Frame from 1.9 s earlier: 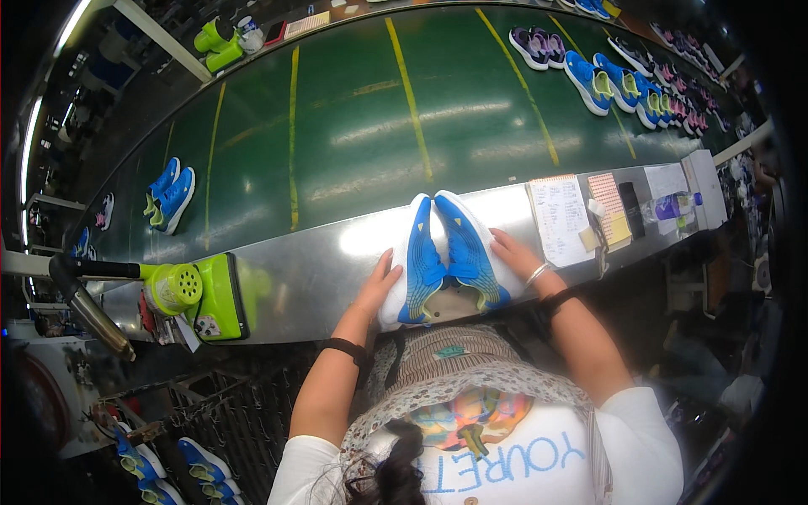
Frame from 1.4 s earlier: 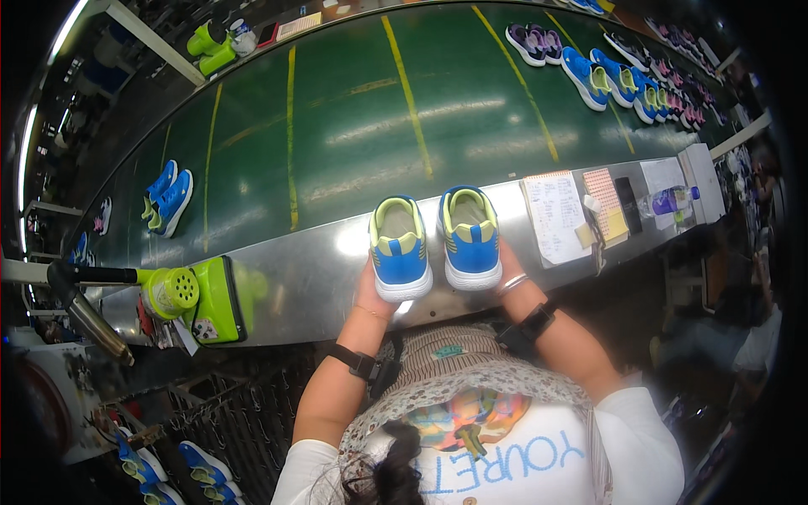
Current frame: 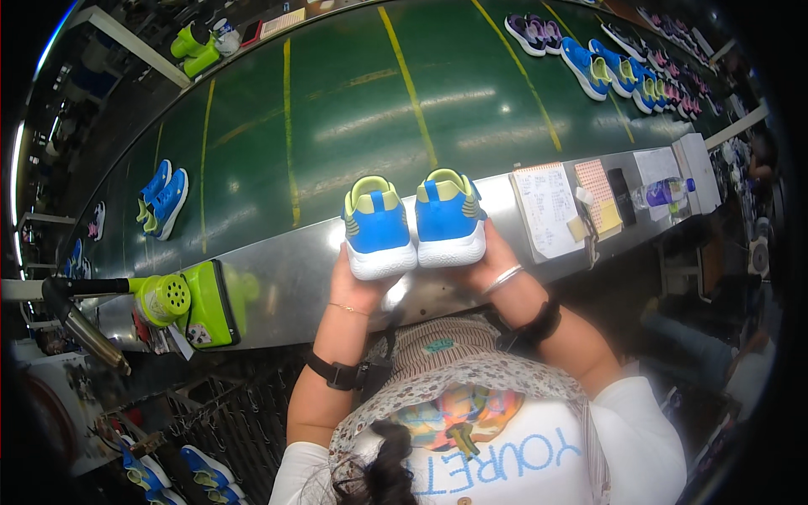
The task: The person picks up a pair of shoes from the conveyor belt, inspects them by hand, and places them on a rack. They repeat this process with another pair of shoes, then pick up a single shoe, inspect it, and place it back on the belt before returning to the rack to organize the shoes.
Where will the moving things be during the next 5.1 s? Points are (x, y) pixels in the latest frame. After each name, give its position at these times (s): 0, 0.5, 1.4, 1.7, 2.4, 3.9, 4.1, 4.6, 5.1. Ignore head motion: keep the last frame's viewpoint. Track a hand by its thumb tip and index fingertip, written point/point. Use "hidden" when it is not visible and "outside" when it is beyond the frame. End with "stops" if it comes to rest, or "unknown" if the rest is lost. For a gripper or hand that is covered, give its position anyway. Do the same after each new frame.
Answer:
blue sneaker with lime lining: (377, 229) (367, 245) (309, 290) stops
blue sneaker with lime lining: (449, 220) (454, 210) (413, 223) (409, 245) (350, 274) (331, 276) (331, 275) (331, 244) (334, 185)
left hand: (356, 231)/(380, 217) (349, 242)/(369, 233) (402, 265)/(350, 190) (386, 292)/(349, 201) (343, 327)/(316, 231) (308, 313)/(303, 216) (314, 312)/(301, 229) (321, 284)/(289, 212) (333, 221)/(280, 177)
right hand: (485, 212)/(446, 207) (477, 207)/(454, 204) (509, 243)/(489, 277) (507, 246)/(491, 272) (478, 252)/(469, 257) (357, 273)/(364, 245) (370, 261)/(373, 237) (556, 231)/(559, 231) (573, 217)/(577, 213)

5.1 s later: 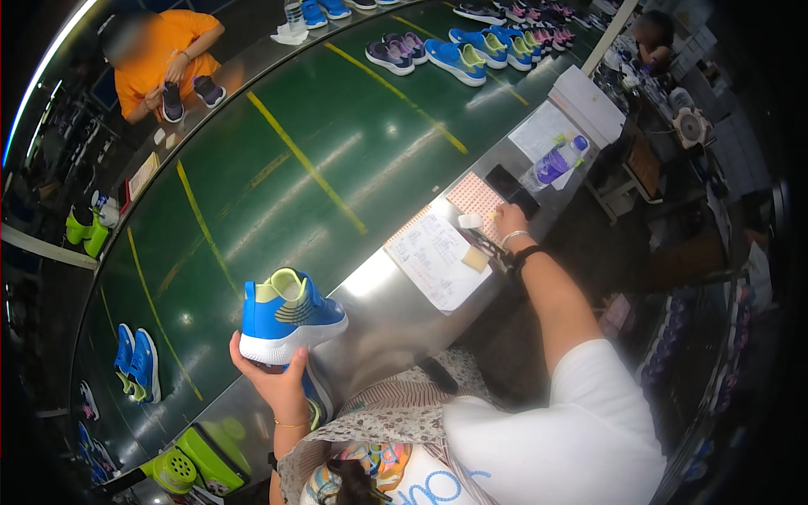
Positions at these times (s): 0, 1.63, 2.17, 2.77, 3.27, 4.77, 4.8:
blue sneaker with lime lining: (316, 391) (316, 391) (316, 391) (316, 391) (316, 391) outside outside
blue sneaker with lime lining: (288, 318) (239, 308) (239, 333) (240, 414) (294, 388) outside outside
small red arrow sticker: hidden hidden (338, 284) (261, 442) hidden hidden hidden
left hand: (305, 350)/(239, 331) (295, 330)/(218, 335) (294, 357)/(214, 348) (300, 419)/(213, 415) (325, 407)/(269, 387) outside outside
right hand: (498, 217)/(499, 211) (505, 209)/(508, 210) (350, 285)/(338, 278) (301, 445)/(269, 445) (295, 383)/(295, 354) (271, 498)/(268, 495) (272, 501)/(273, 498)

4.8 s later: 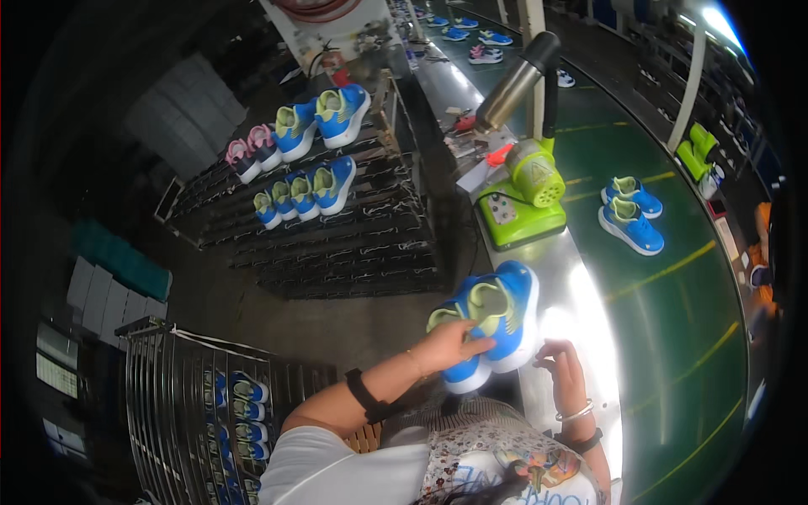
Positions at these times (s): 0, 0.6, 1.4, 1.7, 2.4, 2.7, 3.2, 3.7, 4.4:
blue sneaker with lime lining: (457, 323) (332, 190) (343, 178) stops
blue sneaker with lime lining: (504, 314) (365, 189) (381, 169) stops
blue sneaker with lime lining: (633, 197) (633, 197) (633, 197) (636, 195) (593, 331) (571, 350) (580, 339) (614, 354) (614, 348)
blue sneaker with lime lining: (631, 227) (631, 227) (631, 227) (637, 235) (607, 367) (592, 386) (587, 403) (612, 408) (628, 419)
left hand: (494, 348)/(481, 334) (371, 226)/(357, 211) (395, 268)/(392, 252) (402, 329)/(395, 317) (485, 309)/(496, 299) (540, 365)/(566, 334) (554, 336)/(569, 332) (599, 350)/(607, 360) (587, 343)/(599, 349)
right hand: (560, 354)/(551, 347) (538, 299)/(531, 317) (592, 258)/(606, 249) (610, 209)/(623, 192) (560, 361)/(570, 362) (545, 396)/(563, 395) (566, 424)/(579, 415) (594, 423)/(607, 409) (603, 451)/(616, 432)

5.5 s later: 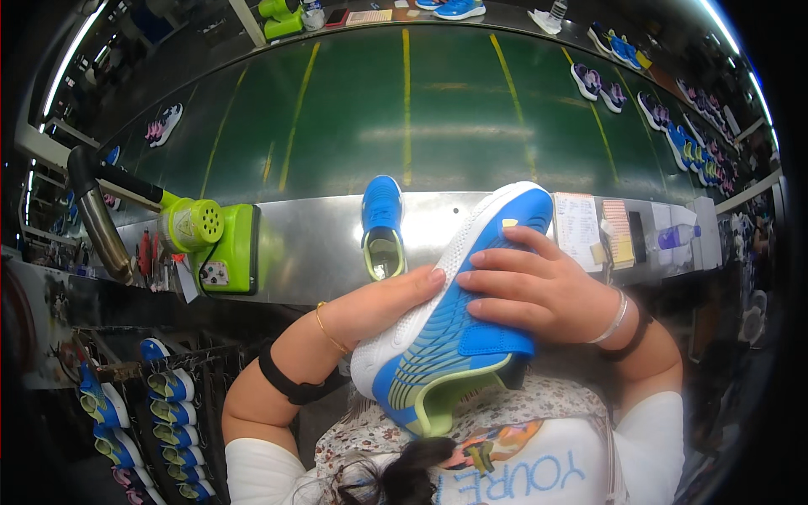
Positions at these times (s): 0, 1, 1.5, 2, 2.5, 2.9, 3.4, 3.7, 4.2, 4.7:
blue sneaker with lime lining: (452, 316) (492, 324) (510, 253) (530, 243) (547, 243) (554, 251) (559, 255) (552, 253) (546, 250) (554, 250)
left hand: (439, 269)/(466, 285) (481, 285)/(493, 287) (490, 233)/(498, 236) (520, 228)/(514, 221) (539, 229)/(527, 221) (550, 232)/(537, 222) (553, 236)/(542, 224) (544, 237)/(533, 225) (538, 238)/(526, 226) (552, 235)/(536, 223)
right hand: (503, 314)/(473, 305) (533, 325)/(522, 316) (597, 261)/(605, 252) (612, 242)/(613, 241) (617, 239)/(617, 241) (618, 236)/(618, 239) (610, 221)/(607, 216) (612, 211)/(610, 208) (614, 239)/(613, 240) (616, 234)/(615, 236)

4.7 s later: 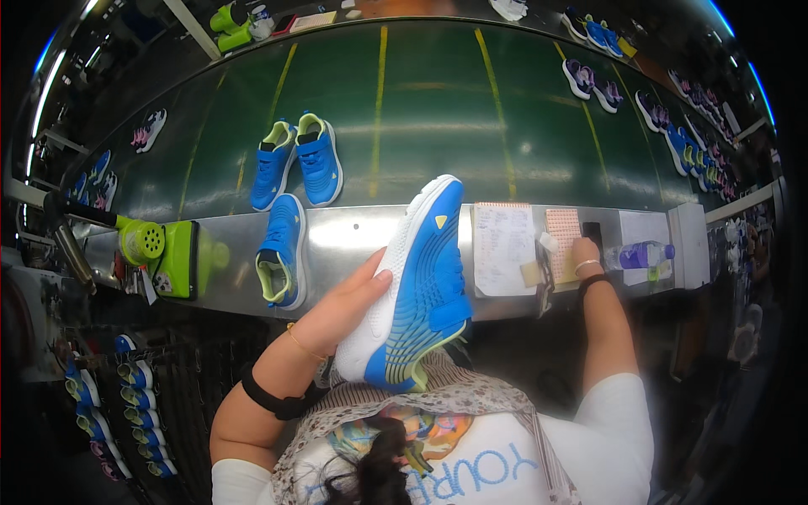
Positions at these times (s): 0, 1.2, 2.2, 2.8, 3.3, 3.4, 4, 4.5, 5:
blue sneaker with lime lining: (283, 251) (283, 251) (213, 208) (222, 237) (223, 233) (223, 232) (231, 237) (251, 266) (244, 273)
blue sneaker with lime lining: (410, 288) (380, 278) (348, 205) (318, 216) (320, 219) (319, 219) (317, 220) (265, 258) (267, 260)
pair of blue sneakers: (297, 162) (297, 162) (297, 162) (297, 162) (297, 162) (297, 162) (297, 162) (297, 162) (331, 159)
left hand: (393, 274)/(401, 252) (346, 270)/(373, 246) (173, 256)/(189, 230) (174, 240)/(203, 224) (169, 240)/(199, 224) (170, 240)/(200, 223) (179, 251)/(201, 231) (229, 296)/(227, 284) (283, 320)/(267, 302)
right hand: (577, 245)/(576, 248) (470, 239)/(443, 221) (394, 197)/(343, 188) (360, 203)/(308, 191) (350, 221)/(298, 206) (345, 225)/(298, 210) (348, 219)/(301, 215) (283, 262)/(292, 260) (351, 135)/(364, 124)

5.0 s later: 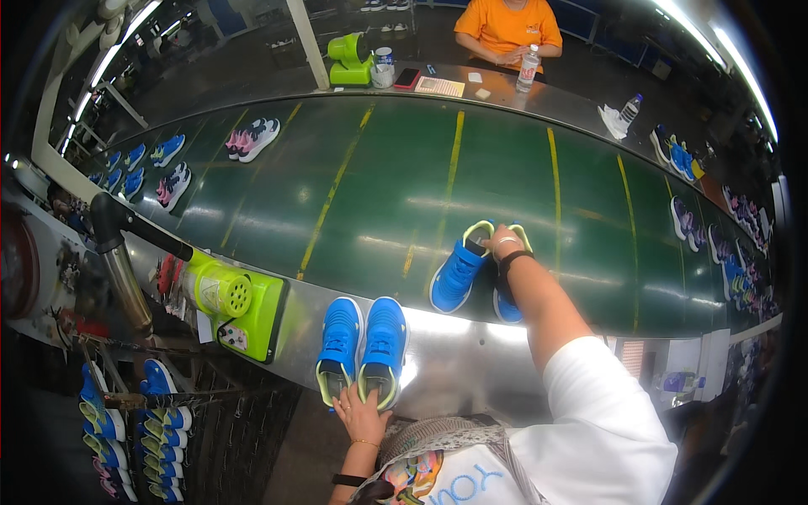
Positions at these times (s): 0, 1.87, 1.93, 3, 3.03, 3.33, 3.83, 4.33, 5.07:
blue sneaker with lime lining: (338, 351) (334, 409) (320, 443) hidden hidden hidden hidden hidden hidden
blue sneaker with lime lining: (381, 351) (375, 396) (350, 426) hidden hidden hidden hidden hidden hidden
pair of blue sneakers: (480, 269) (452, 367) (434, 378) hidden hidden hidden hidden hidden hidden
left hand: (390, 415)/(376, 395) (387, 418)/(369, 399) (375, 449)/(355, 427) unknown
right hand: (485, 237)/(496, 228) (430, 365)/(401, 350) (402, 375)/(368, 360) unknown

